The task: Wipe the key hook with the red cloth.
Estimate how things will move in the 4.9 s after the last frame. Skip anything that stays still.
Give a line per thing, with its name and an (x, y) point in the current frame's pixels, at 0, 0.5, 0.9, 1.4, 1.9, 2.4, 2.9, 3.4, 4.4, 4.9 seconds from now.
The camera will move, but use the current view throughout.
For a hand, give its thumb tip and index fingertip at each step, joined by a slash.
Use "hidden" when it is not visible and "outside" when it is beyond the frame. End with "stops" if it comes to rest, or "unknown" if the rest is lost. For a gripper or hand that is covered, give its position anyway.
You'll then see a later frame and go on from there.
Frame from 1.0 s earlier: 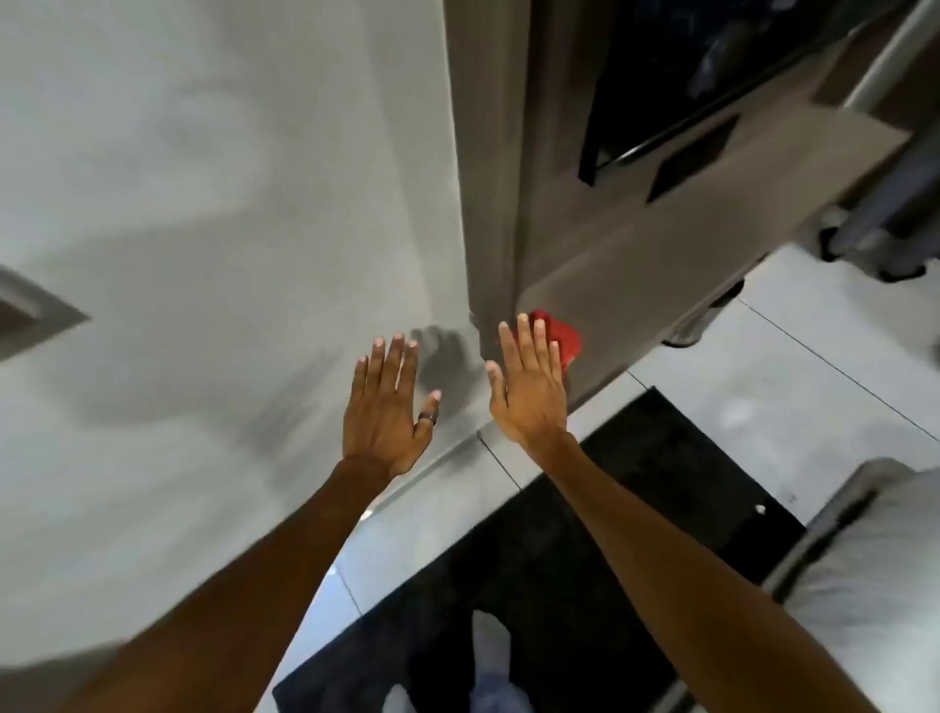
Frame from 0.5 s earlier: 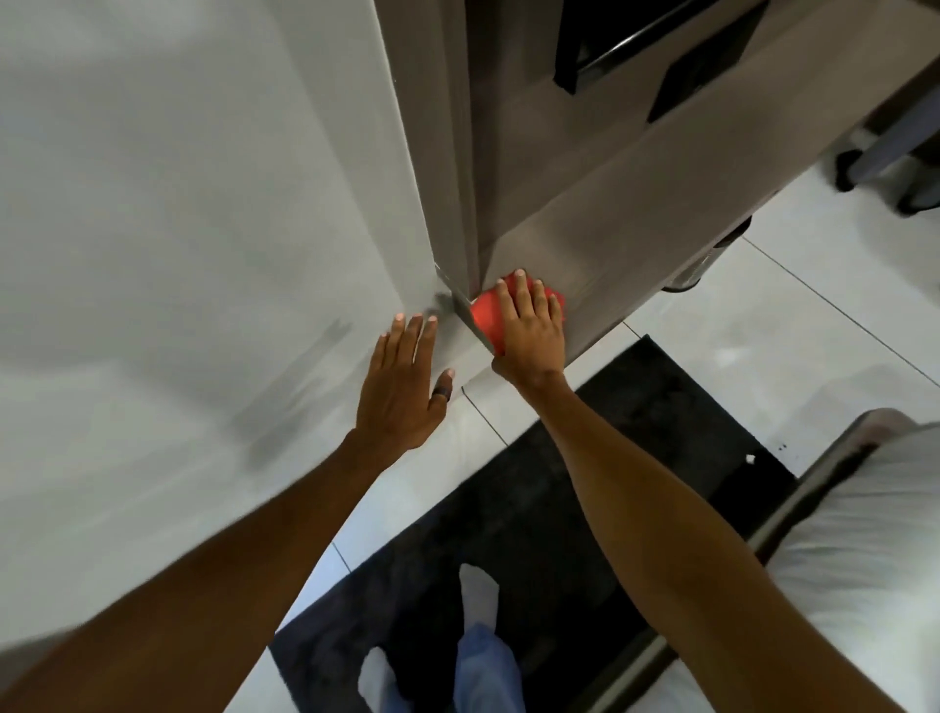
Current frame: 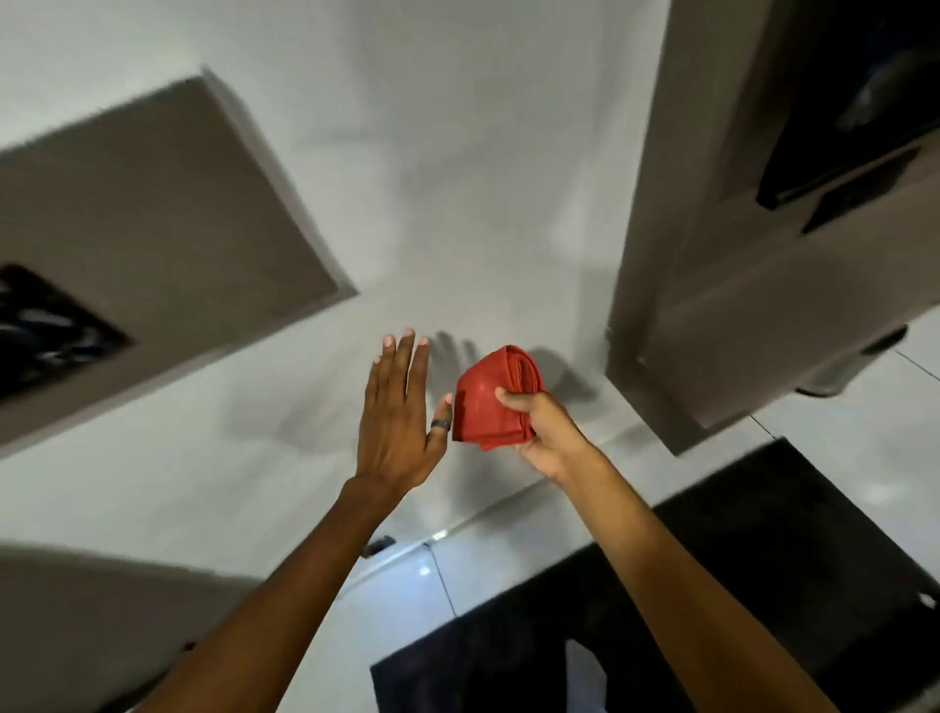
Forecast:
folded red cloth: (495, 398) outside outside outside outside outside outside outside outside outside
left hand: (444, 393)/(419, 340) outside outside outside outside outside outside outside outside outside
right hand: (494, 398)/(490, 384) outside outside outside outside outside outside outside outside outside

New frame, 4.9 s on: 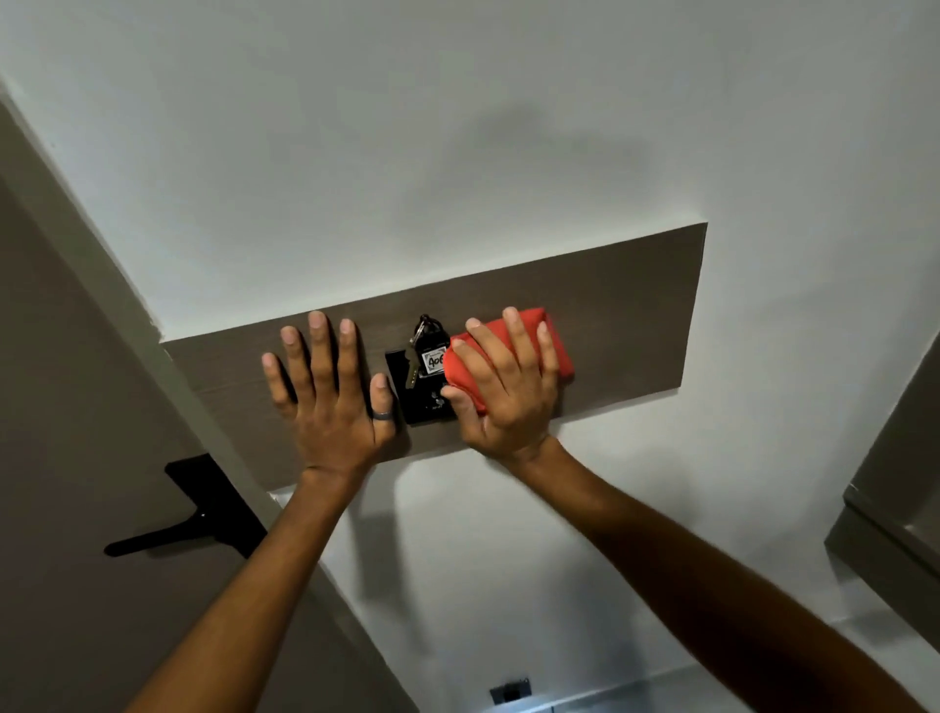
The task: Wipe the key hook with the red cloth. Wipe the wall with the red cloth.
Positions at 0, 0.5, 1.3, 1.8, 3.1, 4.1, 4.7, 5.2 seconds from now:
folded red cloth: (507, 357) (525, 390) (541, 347) (501, 345) (449, 395) (504, 372) (778, 524) outside
left hand: (370, 371)/(331, 321) (373, 374)/(334, 325) (372, 372)/(334, 323) (370, 373)/(332, 324) (351, 383)/(331, 334) (352, 382)/(329, 332) (692, 501)/(678, 451) (887, 536)/(852, 489)
right hand: (460, 365)/(467, 325) (481, 401)/(483, 371) (504, 358)/(501, 336) (466, 362)/(469, 313) (405, 402)/(421, 365) (474, 389)/(478, 355) (816, 506)/(766, 486) outside

